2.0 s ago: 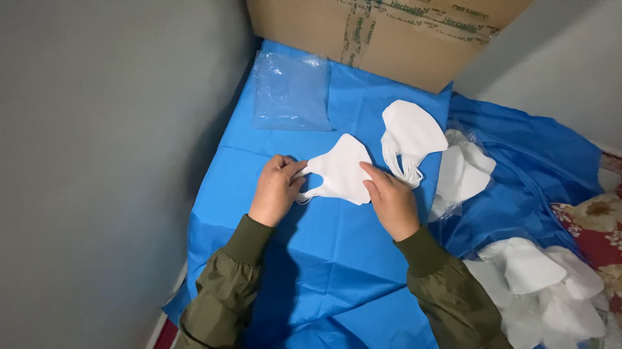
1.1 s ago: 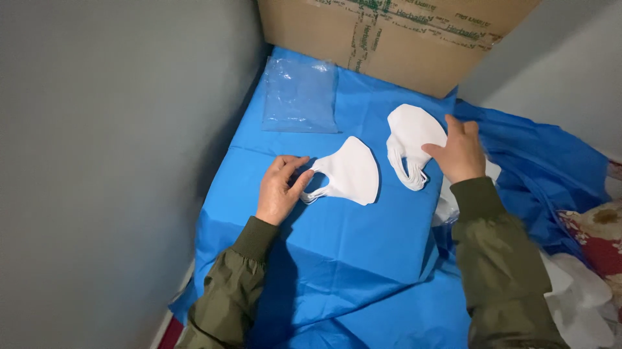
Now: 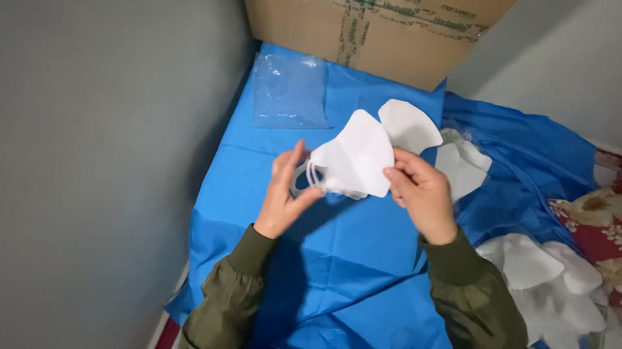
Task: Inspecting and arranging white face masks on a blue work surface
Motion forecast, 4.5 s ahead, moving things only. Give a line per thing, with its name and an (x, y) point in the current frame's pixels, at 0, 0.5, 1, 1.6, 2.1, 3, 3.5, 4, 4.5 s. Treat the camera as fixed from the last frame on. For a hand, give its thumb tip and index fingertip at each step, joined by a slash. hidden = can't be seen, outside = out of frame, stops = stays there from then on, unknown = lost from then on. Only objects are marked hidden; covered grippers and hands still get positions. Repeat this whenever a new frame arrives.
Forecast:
white face mask: (357, 158) (343, 168) (340, 168) (341, 168) (341, 168) hidden hidden hidden hidden
white face mask: (411, 126) (411, 126) (411, 126) (411, 126) (403, 127) (345, 162) (338, 167) stops
left hand: (323, 189)/(302, 142) (305, 179)/(304, 159) (301, 176)/(303, 163) (300, 164)/(294, 150) (300, 164)/(294, 151) (301, 172)/(300, 152) (302, 178)/(305, 164) (304, 167)/(295, 148) (299, 163)/(296, 148)
right hand: (389, 171)/(389, 151) (368, 178)/(365, 157) (367, 180)/(359, 166) (416, 136)/(439, 107) (419, 139)/(429, 115) (377, 178)/(381, 148) (366, 183)/(360, 163) (400, 161)/(400, 145) (412, 140)/(431, 114)

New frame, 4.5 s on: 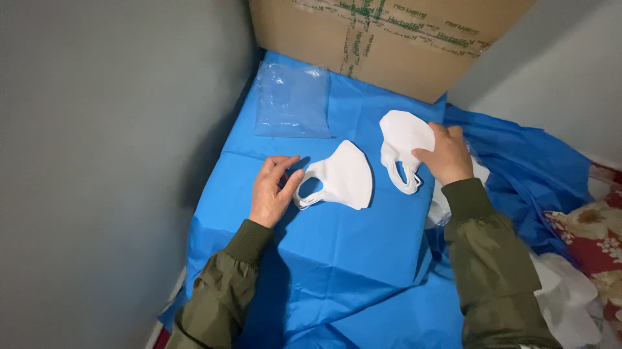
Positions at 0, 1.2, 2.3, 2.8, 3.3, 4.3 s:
white face mask: (406, 139) (345, 175) (340, 170) stops
white face mask: hidden (409, 142) (409, 142) (409, 142) (403, 139) (396, 146)
right hand: (413, 151)/(431, 125) (373, 184)/(375, 161) (354, 202)/(362, 177) (414, 171)/(424, 154) (413, 151)/(430, 126) (424, 158)/(423, 147)

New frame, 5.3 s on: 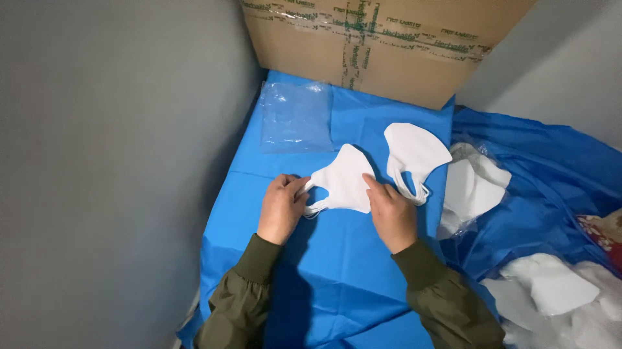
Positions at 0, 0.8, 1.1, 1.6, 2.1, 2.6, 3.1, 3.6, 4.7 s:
white face mask: (415, 152) (415, 152) (406, 148) (346, 184) (345, 179) (341, 179) (344, 178) (346, 179) hidden
white face mask: hidden hidden hidden (411, 151) (411, 151) (411, 151) (411, 151) (408, 148) (348, 175)
left hand: (304, 196)/(308, 181) (304, 185)/(297, 167) (305, 184)/(296, 168) (284, 207)/(288, 166) (305, 184)/(305, 169) (312, 195)/(304, 175) (311, 192)/(304, 170) (299, 184)/(291, 164) (305, 183)/(302, 166)
right hand: (370, 191)/(366, 175) (419, 152)/(437, 123) (423, 156)/(433, 138) (384, 187)/(385, 165) (376, 182)/(377, 156) (367, 182)/(362, 161) (373, 182)/(367, 169) (419, 157)/(432, 130) (378, 179)/(379, 157)

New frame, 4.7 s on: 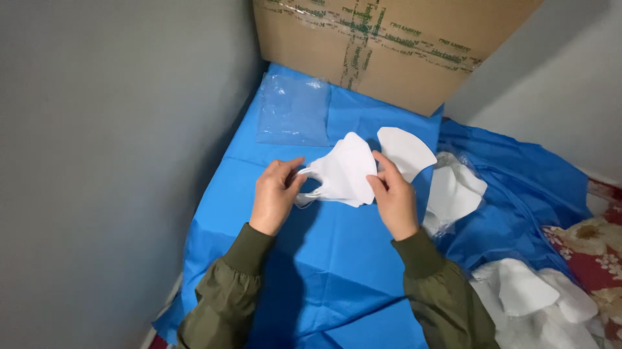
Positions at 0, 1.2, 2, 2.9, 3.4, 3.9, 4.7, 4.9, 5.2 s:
white face mask: (406, 153) (406, 153) (403, 153) (342, 170) (338, 174) (341, 173) (341, 173) (341, 173) hidden
white face mask: hidden hidden hidden (403, 152) (403, 152) (403, 152) (401, 151) (403, 152) (358, 161)
left hand: (302, 176)/(301, 159) (297, 174)/(290, 156) (300, 176)/(294, 158) (305, 173)/(304, 156) (300, 181)/(307, 168) (293, 173)/(283, 153) (296, 173)/(287, 154) (296, 173)/(286, 153) (325, 184)/(306, 143)
right hand: (373, 178)/(376, 156) (414, 156)/(421, 138) (427, 153)/(429, 148) (370, 180)/(368, 162) (365, 184)/(357, 170) (410, 164)/(416, 145) (417, 158)/(425, 145) (427, 154)/(429, 148) (389, 169)/(391, 150)

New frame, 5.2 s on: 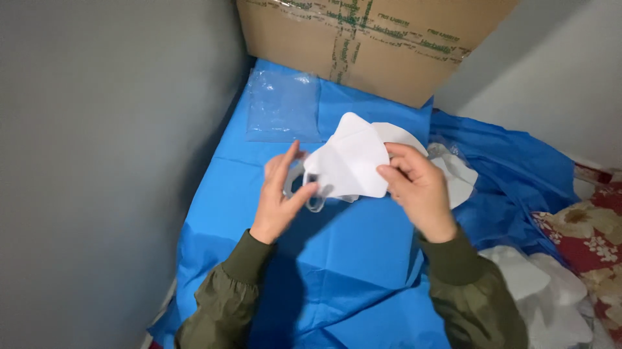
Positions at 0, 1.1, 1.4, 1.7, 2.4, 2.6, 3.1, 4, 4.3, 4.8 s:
white face mask: (350, 161) (331, 171) (329, 172) (333, 170) (333, 170) (333, 170) hidden hidden hidden hidden
white face mask: (400, 138) (400, 138) (400, 138) (400, 138) (392, 145) (392, 149) (345, 160) (331, 171) stops
left hand: (318, 185)/(297, 143) (295, 183)/(299, 168) (292, 181)/(297, 166) (297, 178)/(286, 156) (290, 172)/(283, 155) (292, 173)/(284, 156) (322, 188)/(304, 146) (295, 181)/(295, 170) (300, 180)/(292, 162) (281, 165)/(281, 153)
right hand: (382, 167)/(382, 147) (354, 178)/(347, 164) (354, 180)/(347, 166) (396, 157)/(401, 140) (404, 156)/(416, 137) (411, 145)/(417, 144) (382, 165)/(382, 148) (356, 178)/(347, 164) (357, 174)/(352, 159) (402, 157)/(414, 126)

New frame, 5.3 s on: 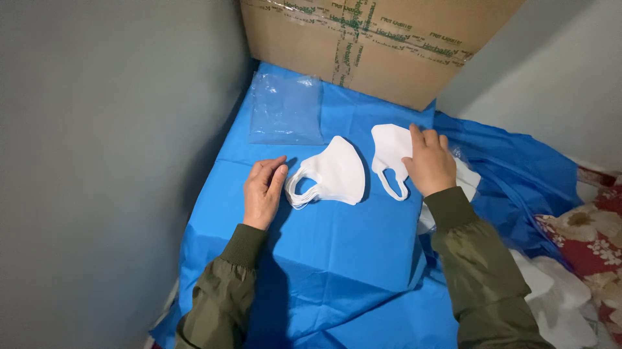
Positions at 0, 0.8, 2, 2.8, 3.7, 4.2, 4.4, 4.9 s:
white face mask: (392, 148) (352, 161) (333, 173) (335, 173) (335, 173) hidden hidden hidden
white face mask: hidden hidden (395, 152) (395, 152) (395, 154) (362, 153) (350, 154) (337, 168)
left hand: (283, 166)/(284, 156) (315, 185)/(301, 146) (295, 185)/(297, 170) (293, 172)/(292, 160) (293, 172)/(293, 162) (321, 179)/(297, 134) (312, 167)/(307, 143) (298, 172)/(298, 157)
right hand: (404, 161)/(415, 128) (388, 161)/(386, 140) (358, 177)/(350, 165) (403, 160)/(416, 135) (416, 149)/(421, 145) (400, 155)/(402, 139) (382, 163)/(384, 139) (364, 171)/(364, 152)

